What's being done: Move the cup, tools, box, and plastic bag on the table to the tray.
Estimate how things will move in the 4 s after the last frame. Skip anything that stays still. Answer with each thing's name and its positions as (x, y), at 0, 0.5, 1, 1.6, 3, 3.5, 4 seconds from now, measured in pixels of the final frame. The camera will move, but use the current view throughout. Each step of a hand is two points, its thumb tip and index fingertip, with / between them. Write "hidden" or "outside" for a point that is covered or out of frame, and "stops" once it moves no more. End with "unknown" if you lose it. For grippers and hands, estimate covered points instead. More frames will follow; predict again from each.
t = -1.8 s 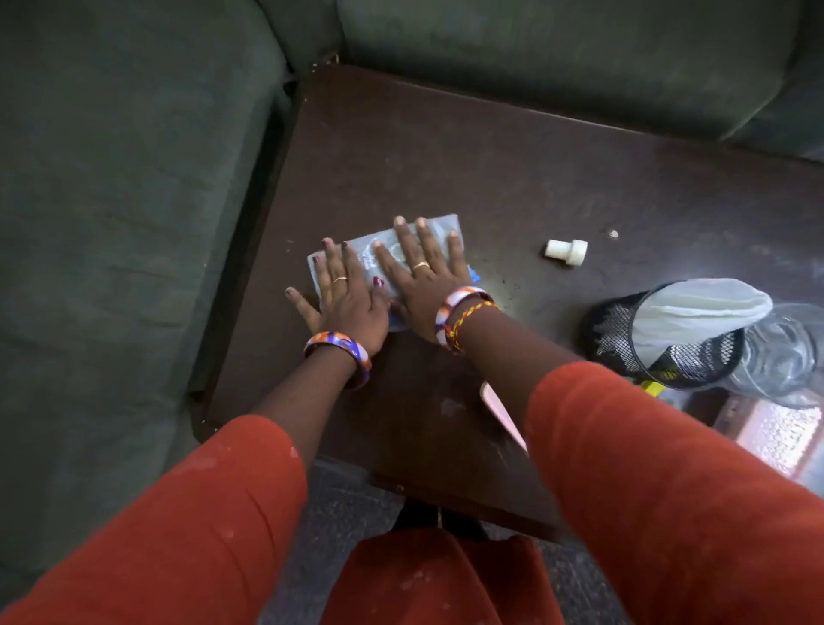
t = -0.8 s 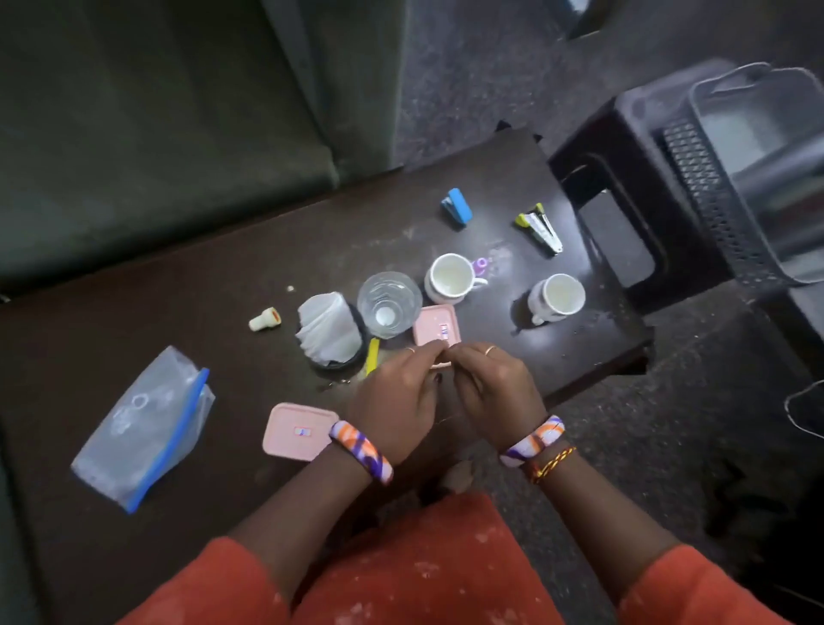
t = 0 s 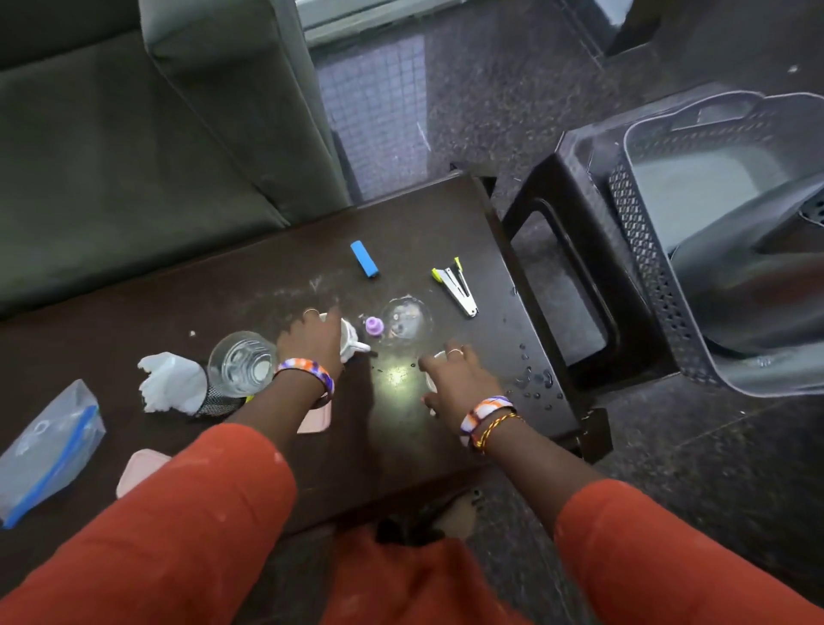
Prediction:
white mug: (342, 339) (388, 303) (644, 83) (704, 97) (665, 168) stops
white mug: (436, 374) (494, 330) (701, 130) (732, 134) (713, 142) stops
left hand: (344, 363)/(333, 308) (405, 324)/(383, 277) (689, 67)/(634, 66) (740, 85)/(698, 89) (649, 127)/(646, 127) (436, 268)/(438, 267) (337, 398)/(334, 386)
right hand: (428, 391)/(423, 358) (485, 354)/(487, 303) (696, 151)/(725, 99) (753, 127)/(753, 120) (721, 152)/(734, 118) (531, 196)/(513, 164) (450, 315)/(437, 296)

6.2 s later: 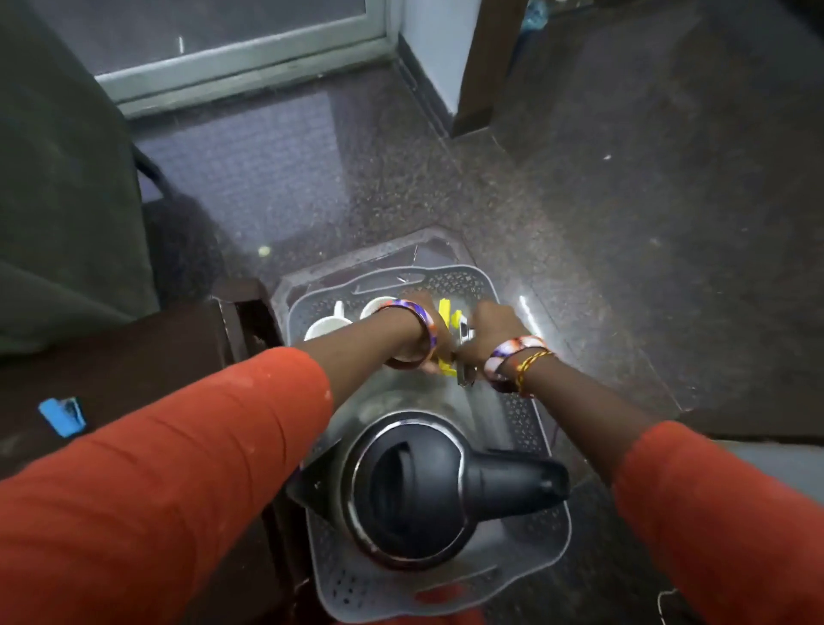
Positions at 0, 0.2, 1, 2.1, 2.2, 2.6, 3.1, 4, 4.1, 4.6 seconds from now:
white and yellow stapler: (462, 335) (455, 327) (443, 329) stops
small blue stapler: (62, 415) (62, 415) (62, 415) (49, 415) (32, 427) outside (172, 218) (466, 374) stops
right hand: (455, 347)/(465, 343) (455, 351)/(458, 346) (332, 297)/(339, 308) (57, 438)/(68, 428) (36, 443)/(40, 428) outside (140, 248)/(173, 190) (437, 344)/(454, 320) (394, 326)/(419, 308) outside

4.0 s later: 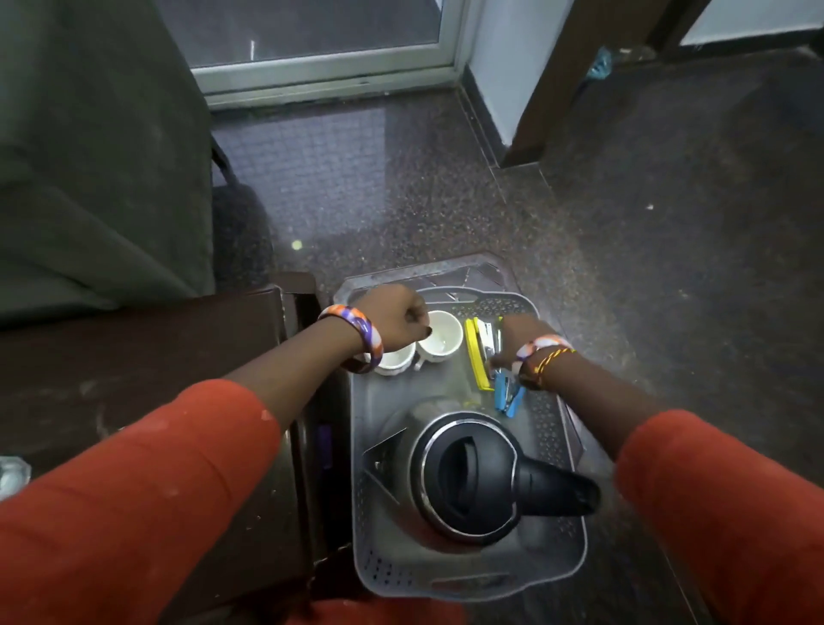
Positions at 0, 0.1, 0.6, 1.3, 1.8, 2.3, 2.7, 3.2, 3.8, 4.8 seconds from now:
small box with pink lid: outside outside outside outside outside outside outside (336, 355) (452, 364) (471, 301)
small box with pink lid: outside outside outside outside outside hidden hidden hidden (419, 384) (431, 329)
left hand: (427, 324)/(425, 323) (407, 320)/(405, 319) outside outside outside outside outside (329, 363)/(323, 356) (447, 370)/(437, 358) (474, 299)/(472, 296)
right hand: (486, 361)/(501, 343) (455, 339)/(476, 327) outside (27, 567)/(17, 559) outside outside (12, 552)/(22, 537) (301, 397)/(345, 362) (332, 408)/(405, 397) (475, 322)/(458, 340)

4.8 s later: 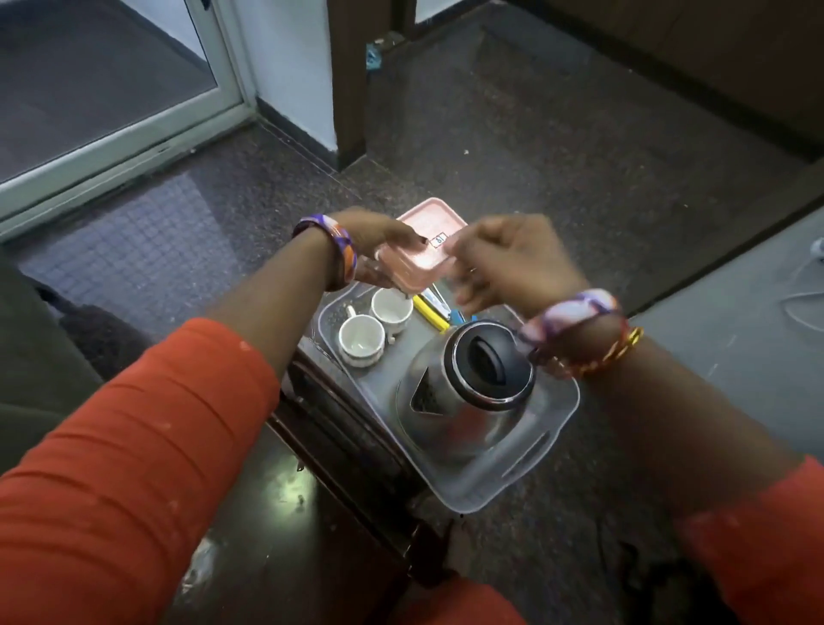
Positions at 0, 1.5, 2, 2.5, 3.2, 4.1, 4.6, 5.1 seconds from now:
small box with pink lid: (426, 240) (474, 284) (450, 301) (449, 303) hidden hidden hidden hidden
small box with pink lid: (407, 278) (480, 326) hidden hidden hidden hidden hidden hidden
right hand: (444, 243)/(444, 256) (452, 297)/(456, 302) (435, 310)/(434, 310) (434, 311)/(436, 313) (193, 492)/(214, 473) outside outside outside

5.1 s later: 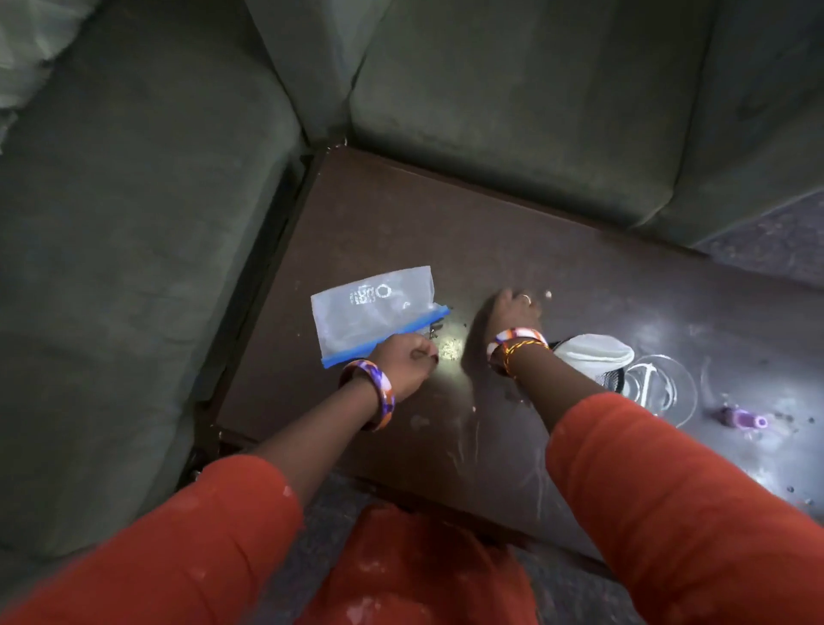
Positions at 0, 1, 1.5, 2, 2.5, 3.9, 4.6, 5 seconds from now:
small white bottle: (566, 367) (682, 504) (774, 559) outside outside outside outside outside
small purple bottle: (744, 417) (740, 412) (806, 541) outside outside outside hidden hidden
left hand: (432, 352)/(437, 355) (690, 508)/(713, 510) (805, 584)/outside outside unknown
right hand: (503, 329)/(509, 298) (773, 449)/(758, 405) outside/(823, 542) outside unknown

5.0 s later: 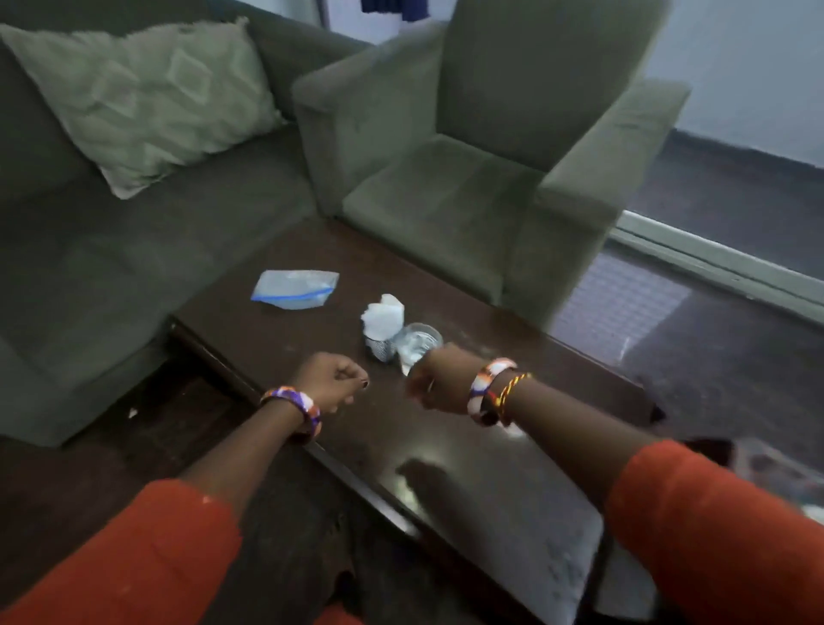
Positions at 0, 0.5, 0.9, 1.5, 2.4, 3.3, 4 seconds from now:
clear zip bag with blue seal: (296, 289) (296, 289) (293, 293) (360, 468) outside outside outside
left hand: (365, 383)/(368, 386) (289, 284)/(288, 304) (286, 313)/(285, 309) (339, 474)/(339, 468) outside outside outside
right hand: (425, 391)/(410, 388) (307, 347)/(303, 338) (320, 360)/(318, 355) (348, 489)/(405, 451) outside outside outside

